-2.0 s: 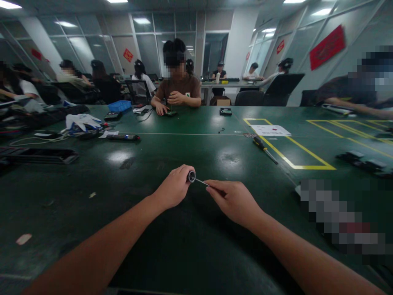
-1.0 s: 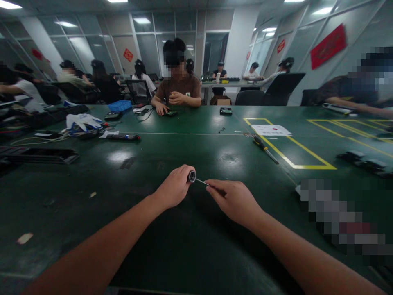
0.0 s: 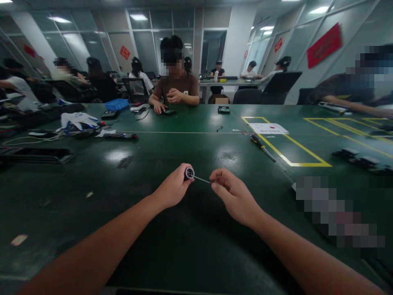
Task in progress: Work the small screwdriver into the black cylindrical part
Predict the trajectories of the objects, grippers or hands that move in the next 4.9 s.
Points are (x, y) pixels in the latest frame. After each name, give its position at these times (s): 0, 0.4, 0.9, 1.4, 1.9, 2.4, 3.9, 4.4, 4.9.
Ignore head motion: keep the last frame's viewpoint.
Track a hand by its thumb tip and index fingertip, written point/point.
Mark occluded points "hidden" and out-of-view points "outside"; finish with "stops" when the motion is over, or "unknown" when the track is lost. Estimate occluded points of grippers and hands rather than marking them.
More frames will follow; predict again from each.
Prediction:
small screwdriver: (211, 183) (212, 173) (216, 170) (215, 177) (216, 176) (214, 179) (212, 183) stops
left hand: (192, 179)/(193, 173) (193, 174)/(191, 168) (193, 177)/(192, 169) (194, 179)/(196, 176) (194, 182)/(196, 179) (194, 182)/(195, 179) (195, 184)/(195, 182) stops
right hand: (212, 183)/(209, 181) (216, 172)/(209, 171) (222, 167)/(218, 169) (215, 176)/(214, 176) (216, 172)/(214, 175) (214, 179)/(212, 178) (212, 183)/(209, 183) stops

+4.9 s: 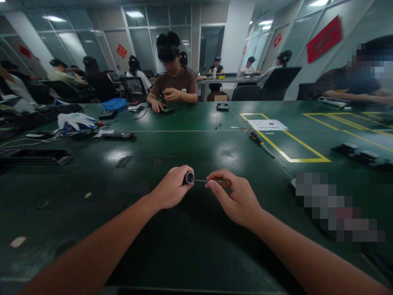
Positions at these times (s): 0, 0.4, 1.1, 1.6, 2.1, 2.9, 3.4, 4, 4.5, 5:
right hand: (208, 182)/(206, 182) (210, 182)/(208, 182) (208, 183)/(205, 183) (206, 186)/(201, 184) (203, 183)/(198, 183) (203, 182)/(200, 181) (205, 179)/(201, 179) (211, 169)/(208, 172) (208, 174)/(206, 176) (207, 178)/(204, 179)

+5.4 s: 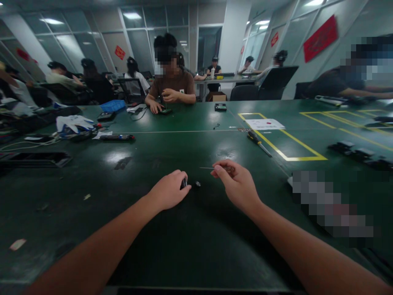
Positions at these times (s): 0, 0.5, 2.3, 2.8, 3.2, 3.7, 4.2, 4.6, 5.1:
small screwdriver: (217, 168) (218, 169) (216, 169) (214, 170) (216, 167) (228, 157) (220, 172) (215, 171) (211, 175)
left hand: (191, 186)/(187, 184) (201, 184)/(198, 184) unknown
right hand: (215, 166)/(212, 167) (217, 166)/(213, 167) (214, 165)/(210, 169) (213, 166)/(210, 169) (215, 165)/(211, 166) (226, 158)/(226, 154) (219, 171)/(217, 169) (214, 174)/(211, 170) (212, 179)/(207, 176)

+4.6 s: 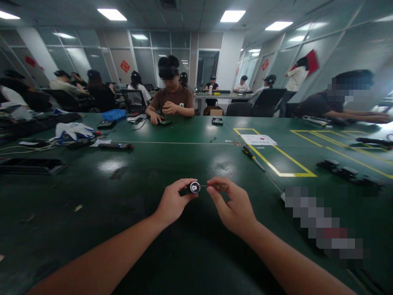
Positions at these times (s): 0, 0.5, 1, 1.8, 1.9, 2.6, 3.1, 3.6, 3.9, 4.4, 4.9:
right hand: (210, 188)/(208, 184) (208, 194)/(204, 191) (209, 190)/(206, 189) (208, 191)/(204, 190) (207, 193)/(203, 191) (210, 182)/(208, 183) (211, 186)/(208, 184) (211, 187)/(208, 185) (207, 192)/(203, 188) (206, 193)/(202, 190) (210, 185)/(207, 184)

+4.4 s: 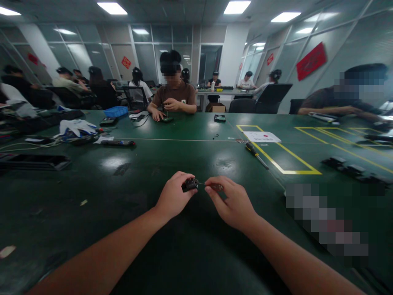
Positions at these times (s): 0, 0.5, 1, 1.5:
small screwdriver: (209, 185) (214, 180) (223, 175) (221, 177)
left hand: (194, 190)/(195, 178) (193, 190)/(195, 179) (201, 190)/(200, 179) (203, 179)/(198, 181)
right hand: (209, 188)/(205, 185) (212, 181)/(210, 180) (221, 175)/(219, 174) (221, 176)/(218, 175)

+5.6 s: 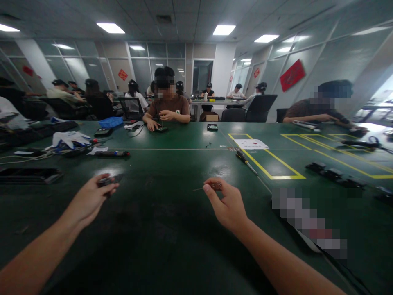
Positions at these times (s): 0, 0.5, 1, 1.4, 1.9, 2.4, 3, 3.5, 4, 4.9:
small screwdriver: (208, 188) (214, 194) (205, 194) (201, 194) (200, 195) (199, 194) (199, 195) (200, 195) (199, 197) (198, 197)
black cylindrical part with silver rim: (109, 182) (192, 199) (185, 193) stops
left hand: (127, 182)/(122, 173) (199, 206)/(199, 189) (189, 200)/(190, 187) stops
right hand: (206, 185)/(204, 186) (212, 188)/(210, 193) (204, 196)/(201, 193) (200, 196)/(197, 194) (199, 197)/(195, 195) (199, 197)/(195, 195) (198, 199)/(194, 196) (200, 197)/(196, 195) (198, 199)/(195, 198) (197, 201)/(193, 198)

